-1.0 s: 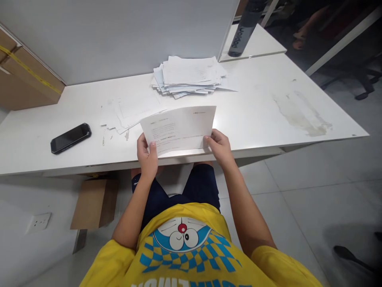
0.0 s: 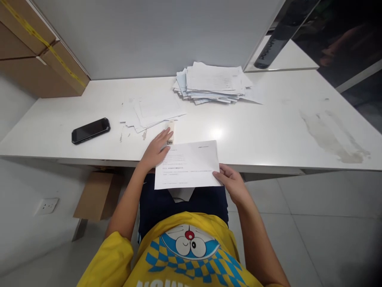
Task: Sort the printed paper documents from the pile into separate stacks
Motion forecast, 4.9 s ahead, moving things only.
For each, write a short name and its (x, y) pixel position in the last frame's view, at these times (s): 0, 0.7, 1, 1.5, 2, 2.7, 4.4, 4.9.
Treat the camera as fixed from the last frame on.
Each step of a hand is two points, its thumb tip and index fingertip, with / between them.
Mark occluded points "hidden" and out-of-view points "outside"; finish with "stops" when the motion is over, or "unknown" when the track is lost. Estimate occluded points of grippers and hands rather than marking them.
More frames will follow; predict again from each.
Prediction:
white printed text document: (188, 165) (187, 164) (187, 162) (188, 156) (186, 152) (189, 154) (214, 83) (214, 83)
left hand: (170, 146)/(172, 131) (165, 144)/(167, 132) (163, 142)/(167, 134) (165, 143)/(170, 136) (164, 142)/(170, 136) (160, 144)/(172, 139) (161, 151)/(166, 145) (160, 150)/(166, 144)
right hand: (213, 171)/(209, 165) (210, 168)/(208, 163) (207, 167)/(207, 162) (208, 160)/(207, 152) (207, 148)/(199, 136) (178, 135)/(170, 139) unknown

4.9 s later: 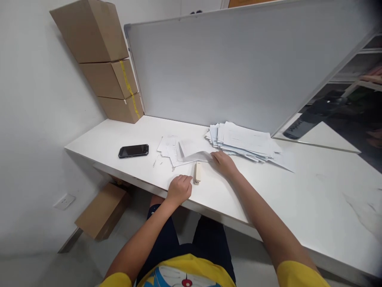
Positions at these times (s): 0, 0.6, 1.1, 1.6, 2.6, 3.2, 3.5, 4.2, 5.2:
white document with faint boxed form: (196, 149) (225, 142) (235, 139) (198, 152) (181, 176) (188, 205) (191, 214) (230, 193) (238, 193)
left hand: (188, 182)/(194, 179) (187, 162)/(187, 154) (183, 163)/(186, 166) (187, 164)/(188, 166) (169, 193)/(182, 182) (172, 200)/(179, 201) (177, 217)/(180, 214) (189, 178)/(190, 170) (184, 165)/(181, 157)
right hand: (213, 156)/(210, 157) (231, 153)/(235, 156) (236, 152)/(235, 154) (210, 163)/(207, 156) (205, 190)/(192, 189) (226, 237)/(204, 230) (226, 224)/(224, 201) (256, 206)/(259, 200) (261, 199)/(261, 198)

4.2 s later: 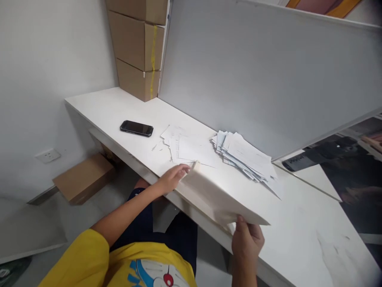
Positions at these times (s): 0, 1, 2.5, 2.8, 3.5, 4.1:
white document with faint boxed form: (220, 197) (227, 200) (244, 212) (234, 208) (194, 219) (194, 204)
left hand: (185, 171)/(187, 164) (182, 157)/(181, 149) (196, 205)/(196, 177) (196, 188)/(198, 186) (173, 193)/(172, 190) (177, 165)/(181, 154)
right hand: (239, 216)/(242, 211) (246, 211)/(245, 210) (259, 230)/(269, 230) (255, 228)/(266, 229) (218, 211)/(220, 207) (216, 198)/(220, 190)

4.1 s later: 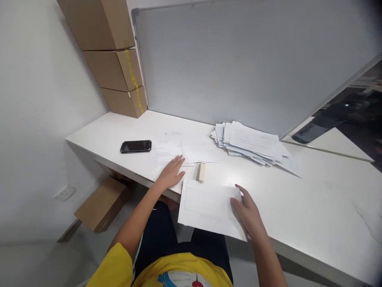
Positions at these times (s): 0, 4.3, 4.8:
white document with faint boxed form: (212, 207) (257, 142) (257, 142)
left hand: (184, 172)/(184, 160) (207, 183)/(202, 166) (208, 183)/(202, 166)
right hand: (231, 197)/(234, 186) (218, 142)/(219, 139) unknown

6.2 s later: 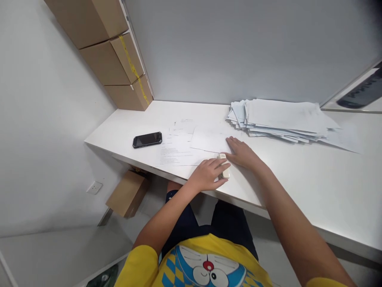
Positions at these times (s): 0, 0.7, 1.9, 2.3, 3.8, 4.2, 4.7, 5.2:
document with printed tables: (212, 138) (236, 117) (221, 150) (218, 156) hidden (279, 241) (277, 204) (272, 188)
loose white sheet with text: (178, 150) (178, 150) (178, 150) (178, 150) (178, 150) (178, 150) (178, 150) (191, 147)
left hand: (228, 179)/(231, 166) (222, 170)/(218, 153) (210, 156)/(205, 166) (208, 157)/(199, 168) (216, 167)/(215, 152) (248, 206)/(256, 205) (235, 188)/(232, 180) (199, 150)/(197, 139)
right hand: (222, 152)/(224, 139) (235, 141)/(234, 136) (235, 143)/(233, 139) (235, 146)/(232, 142) unknown

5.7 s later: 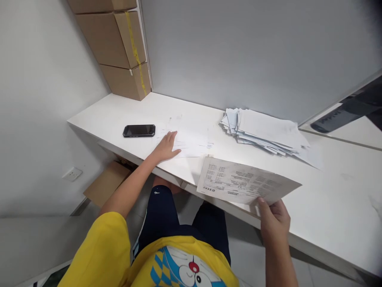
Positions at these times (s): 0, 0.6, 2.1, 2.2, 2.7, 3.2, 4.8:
document with printed tables: (246, 183) (251, 212) (212, 204) (205, 200) (194, 194) (203, 181) (266, 128)
loose white sheet with text: (185, 145) (178, 146) (178, 146) (178, 146) (178, 146) (178, 146) (175, 156)
left hand: (180, 150)/(179, 135) (207, 217)/(197, 182) (184, 207)/(189, 210) (178, 205)/(181, 206) (178, 200)/(181, 204) (193, 190)/(194, 197) (177, 173)/(176, 160)
right hand: (259, 196)/(259, 190) (258, 214)/(260, 212) (242, 205)/(244, 197) (235, 204)/(234, 197) (224, 209)/(221, 204) (203, 184)/(203, 170) (249, 144)/(254, 134)

